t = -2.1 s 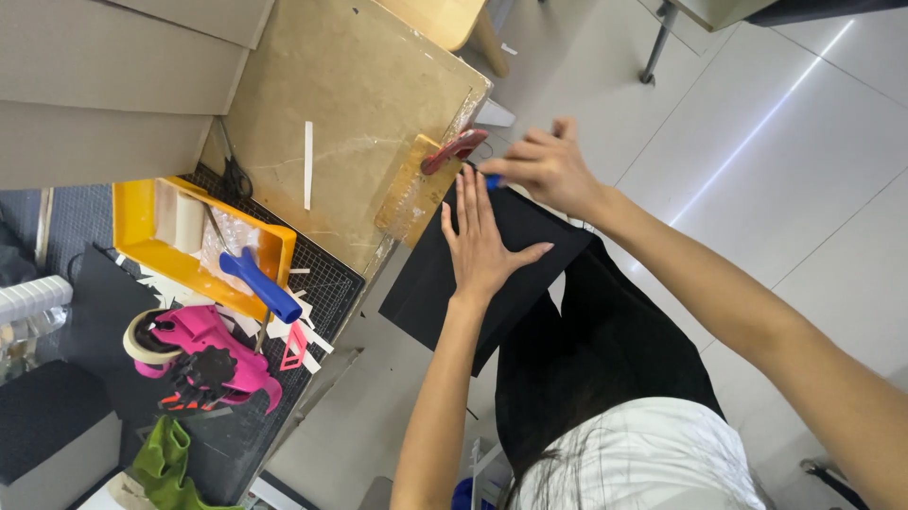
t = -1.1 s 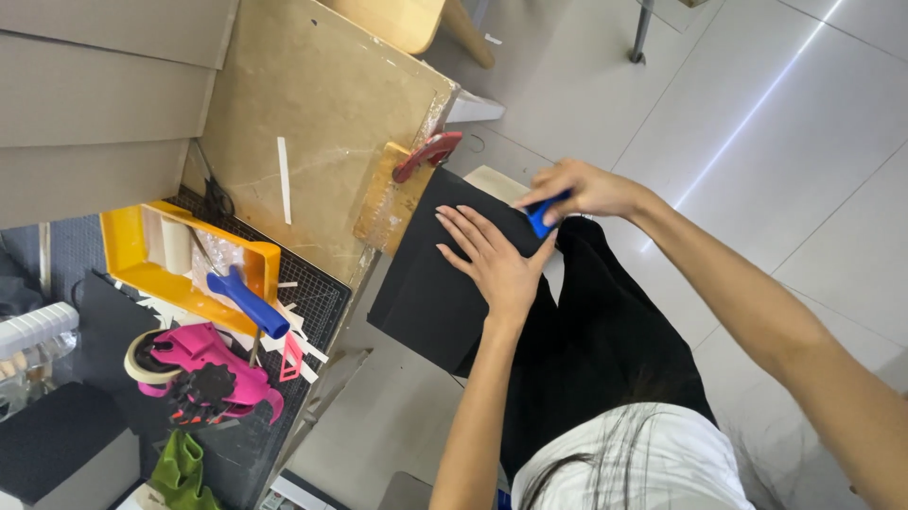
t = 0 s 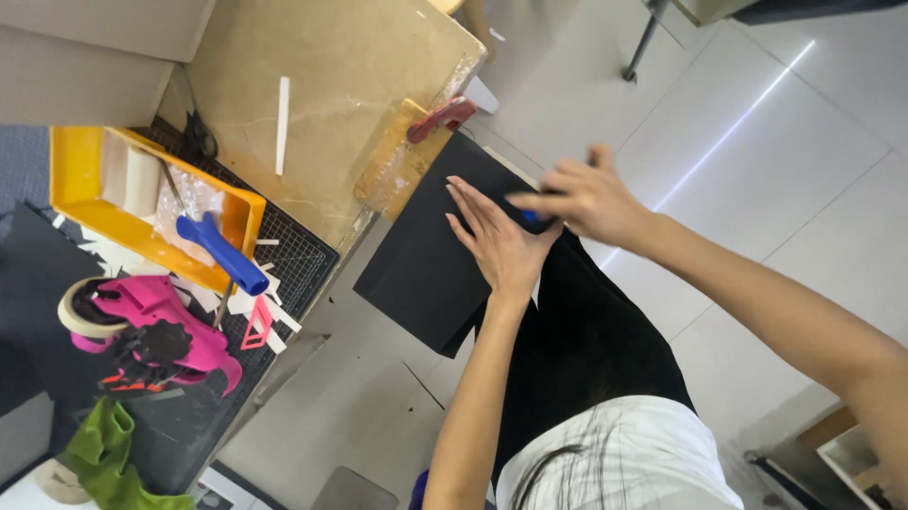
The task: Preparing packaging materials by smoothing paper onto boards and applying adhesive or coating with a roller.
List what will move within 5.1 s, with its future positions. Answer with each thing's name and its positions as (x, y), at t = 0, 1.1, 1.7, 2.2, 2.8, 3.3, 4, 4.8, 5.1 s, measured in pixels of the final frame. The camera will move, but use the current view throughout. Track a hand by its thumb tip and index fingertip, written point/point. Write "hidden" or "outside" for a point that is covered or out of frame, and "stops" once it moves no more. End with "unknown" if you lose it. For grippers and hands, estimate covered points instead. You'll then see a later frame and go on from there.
blue squeegee with black felt edge: (533, 215) (551, 209) (536, 238) (542, 211) (517, 222) (523, 230) (521, 240) (520, 212) (533, 210)
left hand: (564, 220)/(464, 185) (562, 223)/(474, 179) (527, 258)/(473, 189) (527, 260)/(472, 192) (534, 252)/(465, 189) (542, 248)/(431, 233) stops
right hand: (537, 212)/(517, 203) (556, 205)/(543, 195) (538, 240)/(540, 221) (541, 215)/(547, 195) (513, 220)/(496, 218) (519, 230)/(503, 241) (515, 249)/(512, 254) (523, 218)/(504, 199) (536, 219)/(522, 187)

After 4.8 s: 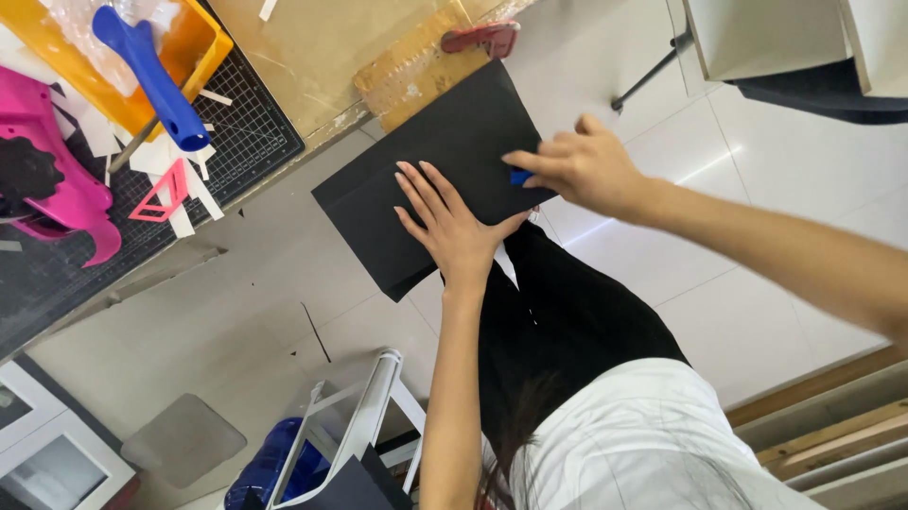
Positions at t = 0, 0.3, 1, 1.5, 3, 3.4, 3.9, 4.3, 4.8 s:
blue squeegee with black felt edge: (522, 177) (532, 181) (562, 190) (489, 232) (559, 195) (563, 173) (567, 173) (533, 142) (462, 98)
left hand: (526, 219)/(426, 162) (524, 222)/(425, 165) (510, 231)/(449, 159) (489, 219)/(450, 161) (472, 253)/(449, 180) (474, 248)/(452, 175) (479, 247)/(456, 171) (481, 249)/(456, 173) (478, 243)/(394, 193)
right hand: (523, 184)/(512, 158) (530, 192)/(531, 154) (548, 191)/(576, 168) (478, 248)/(476, 226) (547, 208)/(526, 205) (563, 196)/(536, 203) (568, 201)/(543, 209) (537, 160)/(510, 164) (492, 94)/(457, 91)

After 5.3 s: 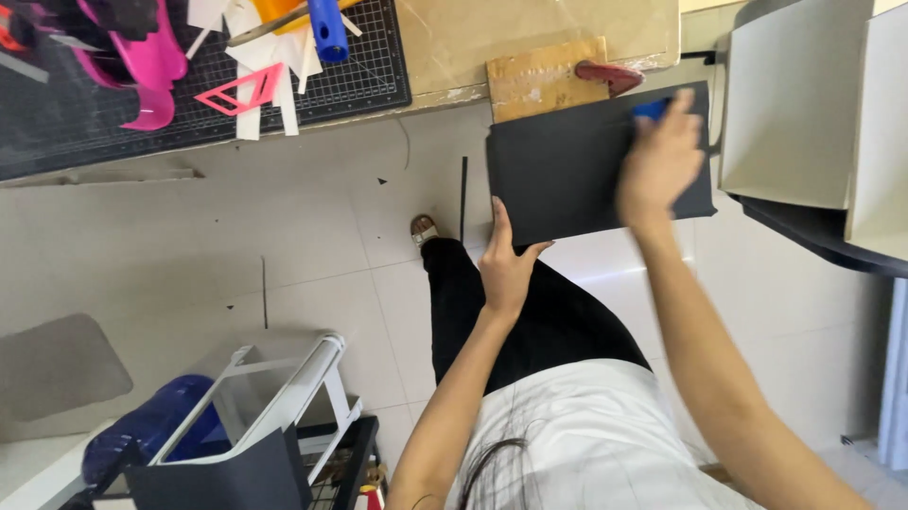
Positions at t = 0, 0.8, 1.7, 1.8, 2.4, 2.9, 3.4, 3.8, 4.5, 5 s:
blue squeegee with black felt edge: (654, 109) (507, 224) (522, 232) (519, 211) (497, 210) (551, 156) (543, 212) (575, 204) (595, 222) (532, 231)
left hand: (550, 242)/(497, 197) (541, 243)/(502, 200) (538, 245)/(497, 198) (536, 246)/(495, 199) (534, 249)/(511, 218) (537, 246)/(495, 203) (537, 246)/(499, 204) (534, 247)/(499, 203) (522, 252)/(501, 203) (507, 273)/(498, 204)
right hand: (642, 124)/(686, 92) (510, 221)/(498, 209) (523, 226)/(513, 220) (525, 201)/(511, 199) (509, 224)/(490, 228) (551, 154)/(545, 124) (542, 218)/(545, 188) (570, 208)/(588, 179) (592, 226)/(625, 209) (523, 236)/(553, 213)

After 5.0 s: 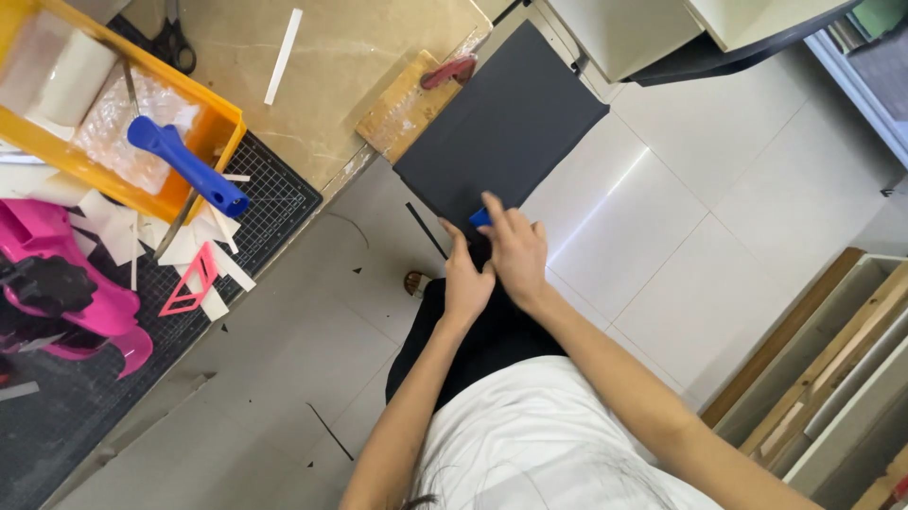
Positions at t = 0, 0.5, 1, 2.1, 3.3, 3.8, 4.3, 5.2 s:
blue squeegee with black felt edge: (482, 220) (509, 198) (379, 197) (560, 139) (582, 156) (539, 213) (603, 182) (537, 276)
cardboard box covered in black paper: (501, 133) (498, 140) (490, 144) (450, 182) (459, 180) (448, 195) (495, 157) (510, 162)
left hand: (488, 265)/(441, 219) (481, 273)/(442, 218) (487, 267)/(449, 216) (523, 198)/(485, 155) (396, 265)/(367, 242) (493, 211)/(449, 190) (459, 287)/(440, 266) (491, 232)/(456, 225)
right hand: (480, 228)/(486, 195) (529, 193)/(514, 176) (388, 192)/(372, 188) (543, 150)/(552, 130) (583, 113)/(558, 140) (516, 198)/(514, 208) (570, 156)/(587, 170) (490, 253)/(500, 252)

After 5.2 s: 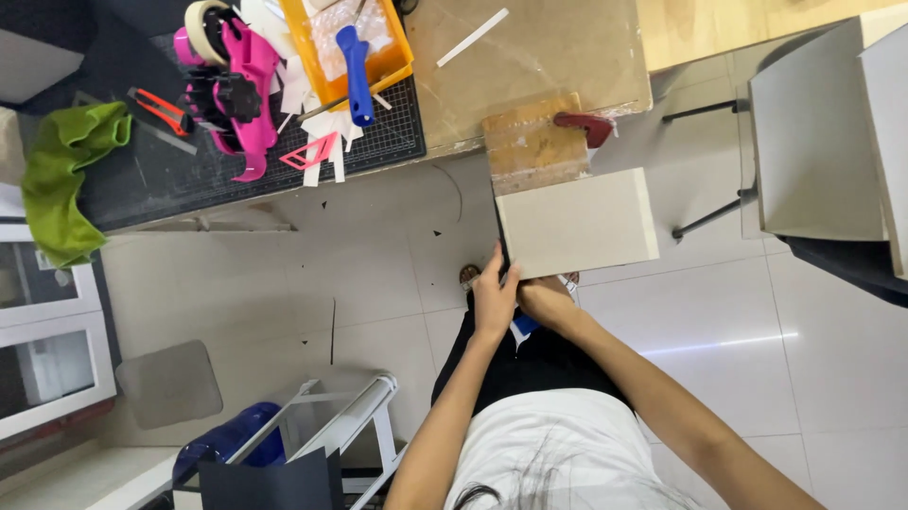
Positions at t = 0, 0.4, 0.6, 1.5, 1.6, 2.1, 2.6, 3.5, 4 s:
blue squeegee with black felt edge: (525, 324) (558, 210) (527, 140) stops
cardboard box covered in black paper: (576, 224) (573, 214) (571, 213) (545, 222) (536, 220) (558, 215) (558, 217) (568, 214) (569, 216)
thin glue brush: (326, 106) (326, 106) (326, 106) (261, 12) outside (294, 28) (376, 61) (534, 230) (538, 279)
left hand: (516, 264)/(497, 240) (499, 229)/(500, 229) (489, 195)/(495, 200) (515, 268)/(509, 219) (506, 267)/(501, 217) (521, 256)/(503, 212) (499, 266)/(473, 241) (514, 292)/(477, 245) (493, 294)/(476, 246)
right hand: (506, 280)/(515, 287) (540, 227)/(545, 201) (524, 161)/(536, 115) outside outside (292, 12)/(303, 14) (370, 63)/(366, 69) (526, 236)/(521, 231) (524, 285)/(524, 283)

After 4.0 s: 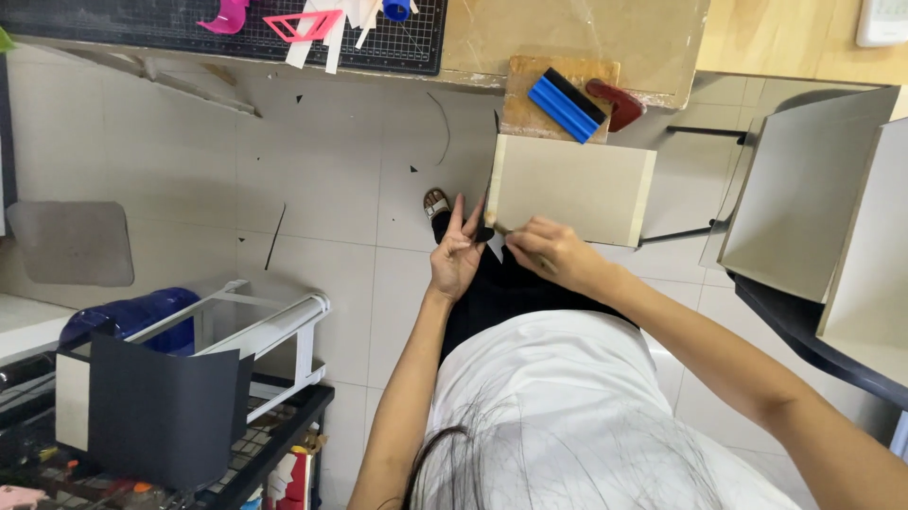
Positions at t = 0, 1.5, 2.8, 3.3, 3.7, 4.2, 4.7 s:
blue squeegee with black felt edge: (567, 105) (567, 105) (567, 105) (567, 105) (567, 105) (544, 95) (482, 144)
cardboard box covered in black paper: (569, 191) (562, 193) (556, 184) (539, 181) (544, 174) (553, 186) (550, 196)
thin glue brush: (525, 246) (519, 123) (535, 80) outside outside outside hidden
left hand: (467, 248)/(464, 192) (452, 218)/(459, 188) (441, 204)/(459, 182) (457, 172)/(482, 152) (481, 138)/(490, 113) (483, 192)/(482, 177) (487, 194)/(482, 184)
right hand: (507, 249)/(508, 247) (499, 123)/(512, 144) (505, 83)/(516, 97) outside (529, 54)/(537, 35) (550, 116)/(556, 74) (501, 153)/(476, 127)

